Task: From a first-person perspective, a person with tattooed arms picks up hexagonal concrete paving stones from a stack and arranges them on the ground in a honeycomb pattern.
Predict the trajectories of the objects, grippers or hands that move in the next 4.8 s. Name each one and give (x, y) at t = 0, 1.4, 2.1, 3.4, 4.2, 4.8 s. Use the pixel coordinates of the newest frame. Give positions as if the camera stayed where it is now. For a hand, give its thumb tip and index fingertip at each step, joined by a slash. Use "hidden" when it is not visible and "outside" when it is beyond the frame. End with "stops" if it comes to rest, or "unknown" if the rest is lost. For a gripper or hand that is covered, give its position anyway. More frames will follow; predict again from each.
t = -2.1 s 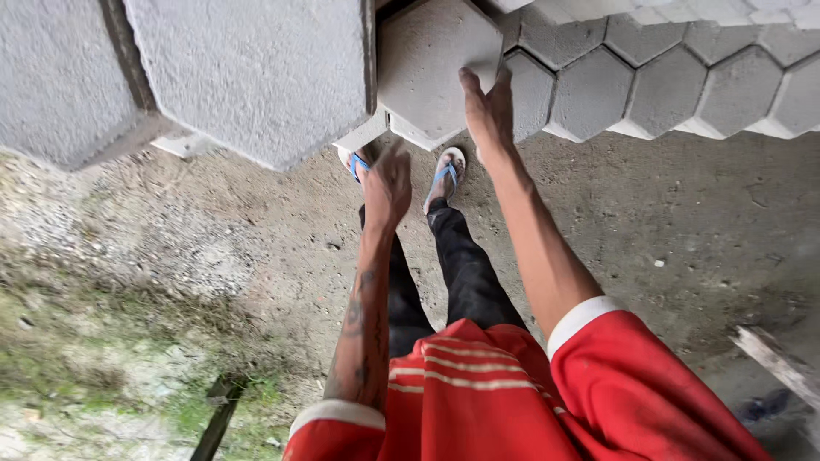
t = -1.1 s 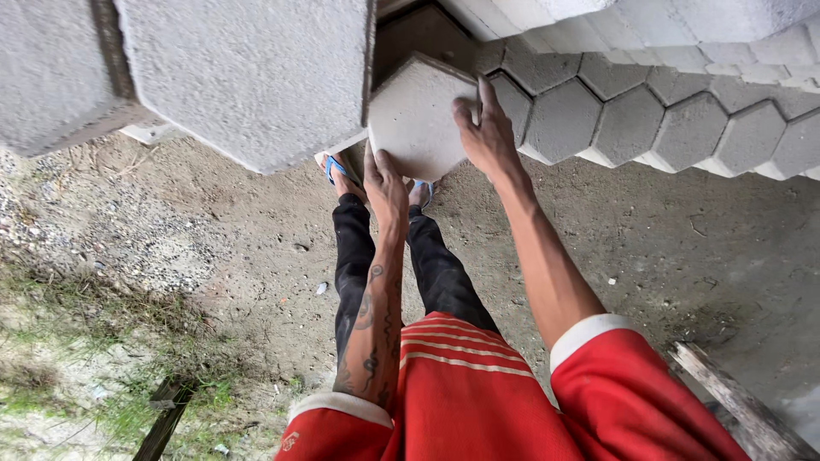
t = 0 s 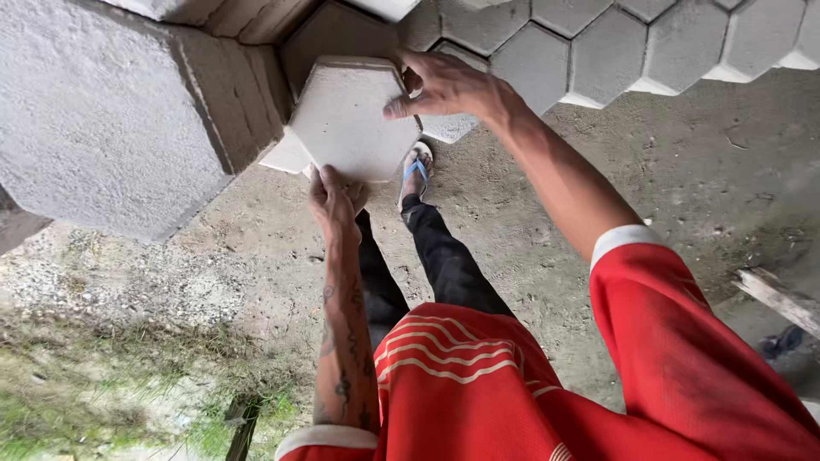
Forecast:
gray hexagonal concrete paver: (355, 122) (357, 125) outside hidden hidden hidden
left hand: (326, 168)/(327, 163) (336, 171)/(302, 148) outside/(91, 374) unknown
right hand: (387, 119)/(393, 53) (401, 119)/(398, 62) outside/(493, 315) unknown

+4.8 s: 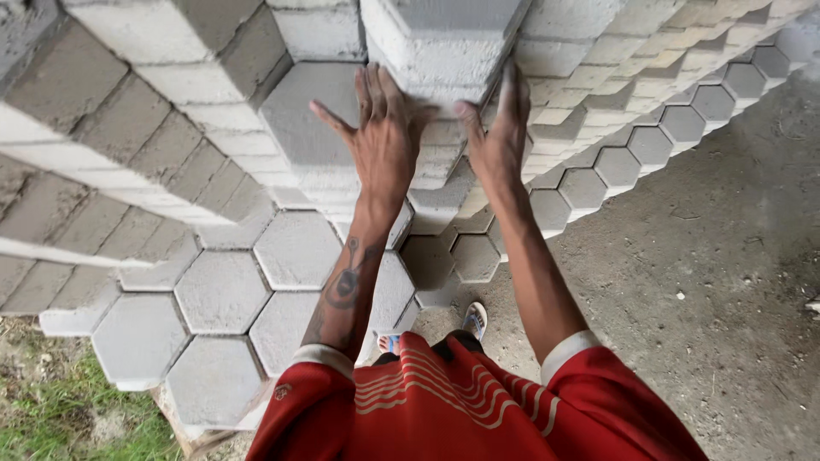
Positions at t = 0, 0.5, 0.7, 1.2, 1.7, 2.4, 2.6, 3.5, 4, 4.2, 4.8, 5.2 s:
left hand: (426, 114)/(381, 75) (428, 106)/(378, 68) (430, 85)/(378, 36) (427, 83)/(379, 41) (462, 222)/(455, 204) (464, 335)/(459, 336) (453, 332)/(456, 335) (419, 331)/(423, 331) (416, 337)/(420, 335) (420, 327)/(423, 325) (430, 314)/(423, 306) (425, 291)/(428, 301)
right hand: (459, 104)/(514, 63) (467, 99)/(511, 60) (470, 83)/(528, 38) (488, 75)/(505, 42) (536, 184)/(530, 164) (505, 290)/(502, 287) (467, 284)/(460, 260) (453, 296)/(460, 295) (448, 278)/(452, 263) (452, 295)/(451, 281) (439, 269)/(450, 266) (441, 263)/(452, 259)

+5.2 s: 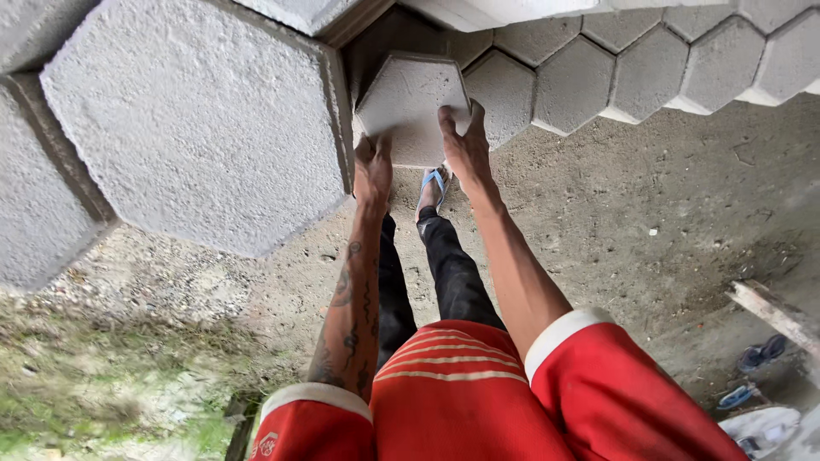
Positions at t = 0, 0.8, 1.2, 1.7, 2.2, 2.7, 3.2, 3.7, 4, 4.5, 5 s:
gray hexagonal concrete paver: (413, 110) (420, 139) (492, 283) hidden hidden hidden hidden hidden hidden hidden hidden
left hand: (389, 133)/(387, 152) (399, 184)/(369, 146) (468, 309)/(420, 263) unknown
right hand: (443, 103)/(467, 100) (449, 118)/(471, 100) (528, 274)/(552, 231) unknown

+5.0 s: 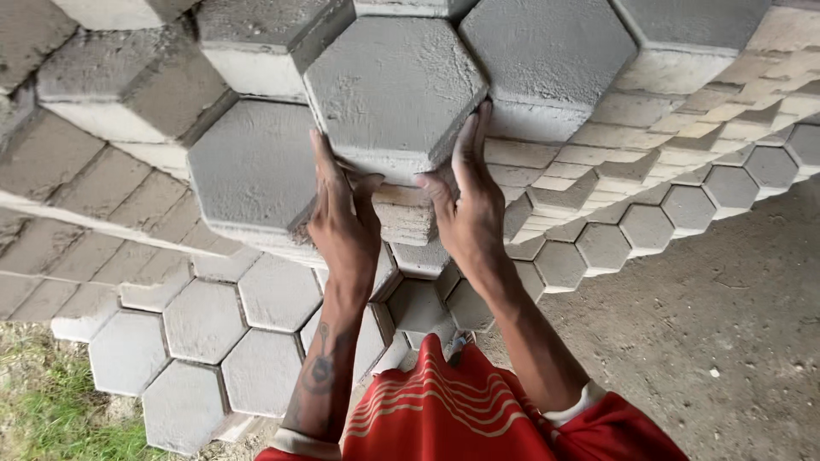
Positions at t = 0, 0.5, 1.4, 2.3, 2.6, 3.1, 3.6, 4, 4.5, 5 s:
gray hexagonal concrete paver: (416, 305) (416, 305) (416, 305) (410, 309) (416, 331) (424, 333) (459, 385) (390, 379) (239, 262) (240, 235)
left hand: (375, 172)/(316, 136) (367, 182)/(311, 159) (444, 392)/(441, 393) (406, 361)/(407, 368) (411, 354)/(411, 355) (426, 346)/(408, 344) (448, 403)/(421, 389) (358, 404)/(321, 379) (192, 284)/(142, 248) (260, 312)/(148, 268)
right hand: (416, 168)/(472, 109) (420, 176)/(475, 129) (507, 378)/(508, 364) (422, 310)/(443, 307) (429, 350)/(445, 353) (434, 328)/(448, 315) (480, 381)/(492, 352) (445, 411)/(460, 344) (263, 341)/(331, 253) (269, 328)/(321, 268)

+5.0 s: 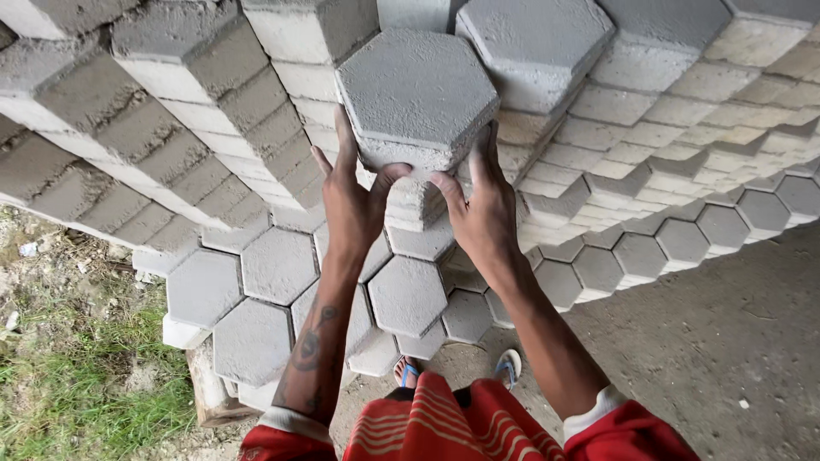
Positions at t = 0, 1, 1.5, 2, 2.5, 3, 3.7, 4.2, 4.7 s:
gray hexagonal concrete paver: (416, 90) (402, 42) (402, 42) (402, 42) (402, 42) (402, 42) (402, 42) (402, 42) hidden
left hand: (412, 167)/(338, 107) (382, 110)/(329, 80) (548, 89)/(563, 46) (559, 77)/(556, 37) (597, 94)/(620, 58) (722, 17)/outside (712, 23)/(716, 3) (788, 30)/(806, 6) (789, 38)/(781, 7)
right hand: (433, 167)/(478, 125) (489, 135)/(486, 109) (656, 40)/(636, 19) (610, 45)/(571, 32) (790, 48)/(737, 48) outside/(747, 4) (770, 32)/(751, 7) outside outside

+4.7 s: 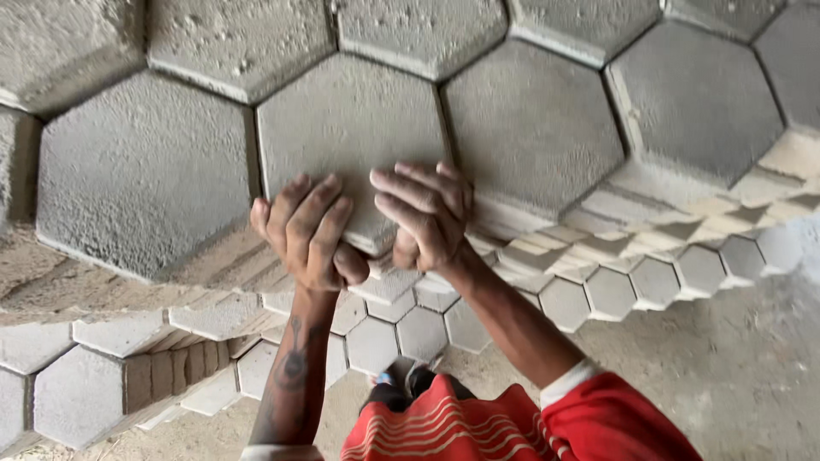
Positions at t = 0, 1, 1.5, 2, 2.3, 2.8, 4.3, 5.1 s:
left hand: (342, 251)/(354, 197) (523, 245)/(509, 215) (498, 250)/(470, 216) (541, 246)/(511, 215) (607, 262)/(600, 247) (654, 226)/(641, 188) (780, 188)/outside outside
right hand: (402, 243)/(372, 202) (631, 239)/(614, 213) (574, 231)/(553, 215) (659, 255)/(634, 221) (778, 253)/(796, 215) (670, 210)/(704, 178) outside outside

